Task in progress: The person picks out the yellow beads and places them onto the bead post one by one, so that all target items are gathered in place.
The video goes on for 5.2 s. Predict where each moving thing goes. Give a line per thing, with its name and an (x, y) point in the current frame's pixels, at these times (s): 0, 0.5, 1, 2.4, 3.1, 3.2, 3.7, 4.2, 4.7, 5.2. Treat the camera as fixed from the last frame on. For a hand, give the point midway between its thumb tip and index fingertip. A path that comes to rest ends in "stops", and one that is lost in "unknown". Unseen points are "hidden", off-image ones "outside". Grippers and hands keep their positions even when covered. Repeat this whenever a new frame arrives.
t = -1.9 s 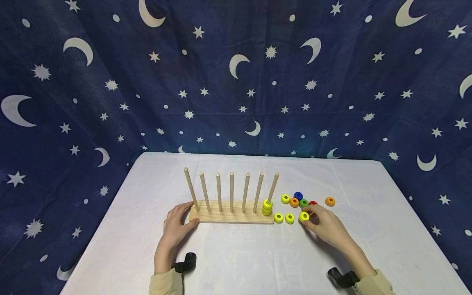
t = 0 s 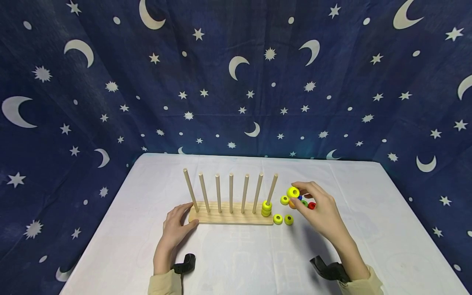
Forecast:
yellow bead: (294, 193) (291, 185) (285, 176) (276, 175) (267, 202) stops
right hand: (295, 194) (294, 186) (287, 178) (277, 176) (279, 179) (279, 180) (284, 189) (287, 200) (289, 208) (290, 215)

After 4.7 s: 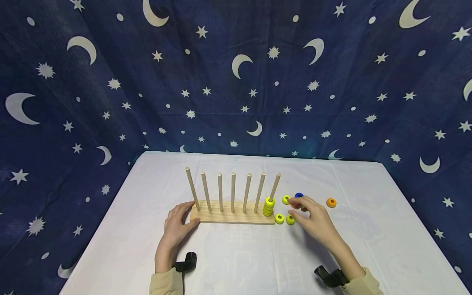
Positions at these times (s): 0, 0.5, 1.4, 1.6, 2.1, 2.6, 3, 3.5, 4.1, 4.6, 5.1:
yellow bead: (291, 220) (291, 220) (291, 218) (291, 218) (291, 218) (293, 217) (293, 214) (292, 210) (293, 202) (293, 197) (290, 191)
right hand: (291, 208) (292, 215) (291, 219) (291, 219) (292, 219) (293, 218) (294, 215) (294, 211) (293, 205) (294, 198) (293, 192)

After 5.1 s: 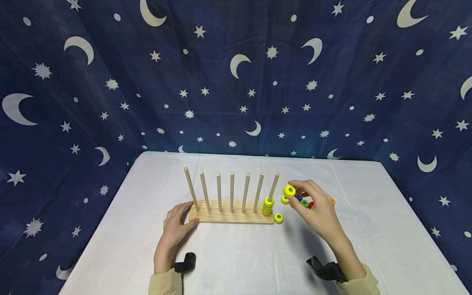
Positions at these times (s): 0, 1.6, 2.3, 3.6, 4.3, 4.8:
yellow bead: (289, 191) (278, 172) (277, 174) (270, 198) stops
right hand: (291, 192) (281, 172) (279, 175) (279, 182) (284, 190) (284, 200)

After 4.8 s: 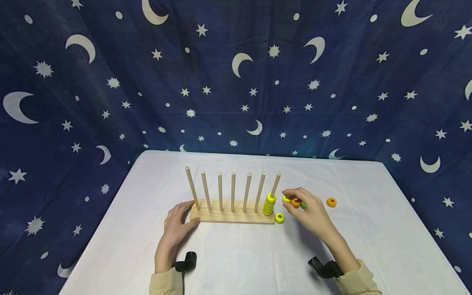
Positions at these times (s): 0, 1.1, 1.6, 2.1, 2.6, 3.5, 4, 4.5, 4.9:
yellow bead: (280, 218) (280, 218) (279, 218) (280, 218) (281, 217) (284, 207) (284, 202) (286, 197) (287, 193)
right hand: (286, 200) (280, 216) (280, 219) (280, 219) (282, 218) (286, 209) (286, 203) (287, 199) (290, 195)

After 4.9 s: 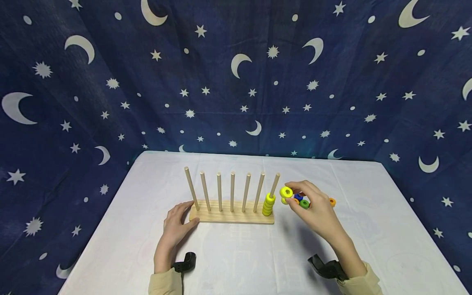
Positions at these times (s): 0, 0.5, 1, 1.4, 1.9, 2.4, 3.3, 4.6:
yellow bead: (286, 193) (285, 188) (284, 180) (282, 175) (279, 173) (278, 175) (272, 194) (272, 194)
right hand: (289, 195) (288, 191) (286, 182) (284, 177) (281, 174) (280, 176) (281, 179) (288, 189)

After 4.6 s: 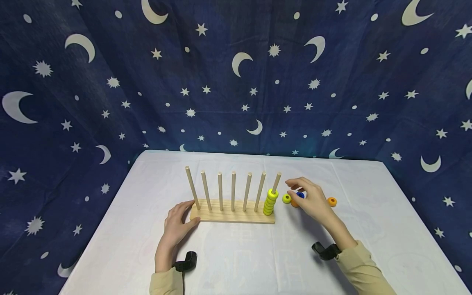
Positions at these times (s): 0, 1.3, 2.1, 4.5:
yellow bead: (287, 198) (286, 199) (287, 198) (289, 183)
right hand: (289, 188) (286, 198) (286, 199) (289, 184)

